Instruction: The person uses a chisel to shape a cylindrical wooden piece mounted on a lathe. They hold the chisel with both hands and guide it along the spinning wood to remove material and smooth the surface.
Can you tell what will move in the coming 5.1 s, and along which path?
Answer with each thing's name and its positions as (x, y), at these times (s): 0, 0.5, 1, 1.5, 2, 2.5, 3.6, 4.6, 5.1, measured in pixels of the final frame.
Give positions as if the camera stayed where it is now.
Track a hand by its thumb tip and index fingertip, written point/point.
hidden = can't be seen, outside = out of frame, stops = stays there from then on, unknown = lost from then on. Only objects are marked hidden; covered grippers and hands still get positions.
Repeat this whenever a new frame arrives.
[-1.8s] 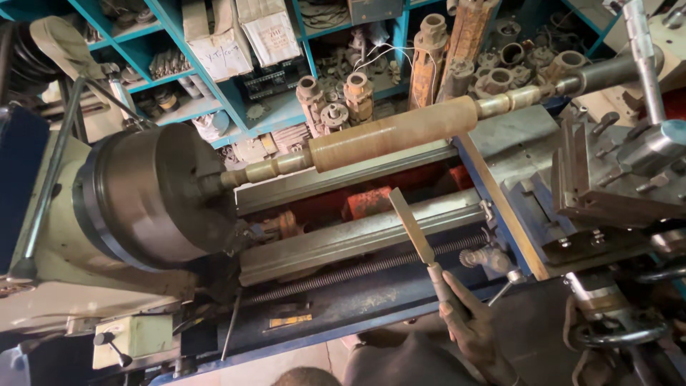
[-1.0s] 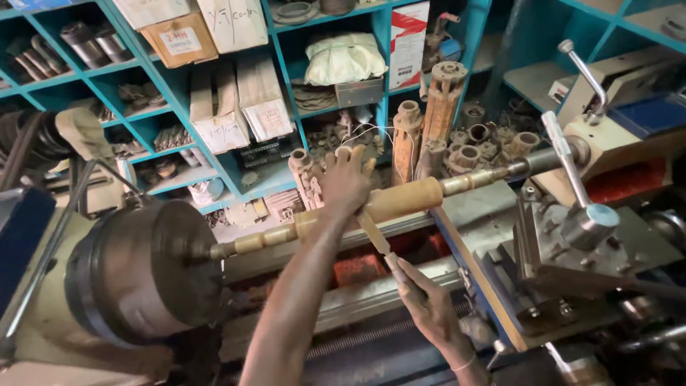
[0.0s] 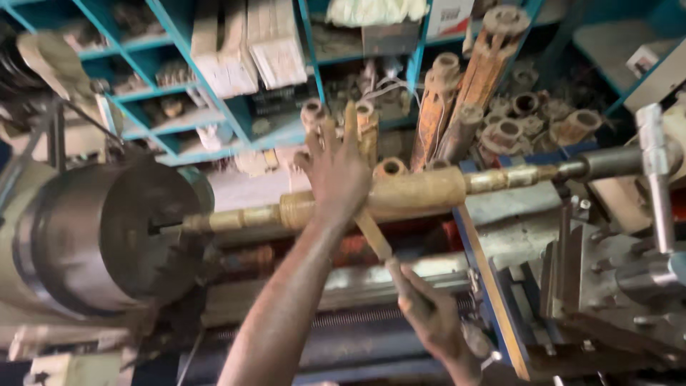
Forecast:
left hand: (358, 145)/(347, 95) (349, 151)/(347, 101) (352, 142)/(357, 110) (343, 145)/(346, 114) (347, 144)/(350, 114) (344, 149)/(348, 109) (350, 153)/(350, 117) (353, 148)/(352, 113) (350, 156)/(351, 121)
right hand: (400, 294)/(400, 260) (403, 292)/(403, 258) (409, 290)/(408, 257) (410, 285)/(400, 252) (411, 287)/(405, 257) (410, 283)/(402, 253) (406, 290)/(398, 256) (401, 291)/(399, 257) (400, 291)/(401, 256)

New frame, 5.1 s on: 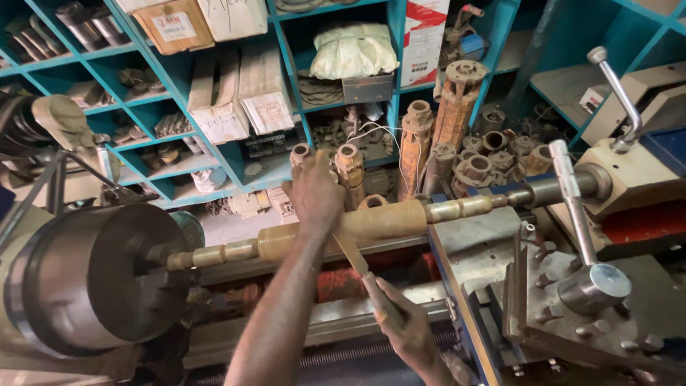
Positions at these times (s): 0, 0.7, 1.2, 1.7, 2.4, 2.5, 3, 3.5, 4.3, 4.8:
right hand: (377, 316)/(379, 282) (380, 317)/(382, 286) (384, 314)/(382, 281) (384, 311)/(385, 281) (387, 313)/(386, 283) (386, 313)/(384, 284) (386, 316)/(387, 284) (392, 316)/(388, 284) (390, 311)/(385, 285) (393, 308)/(385, 280)

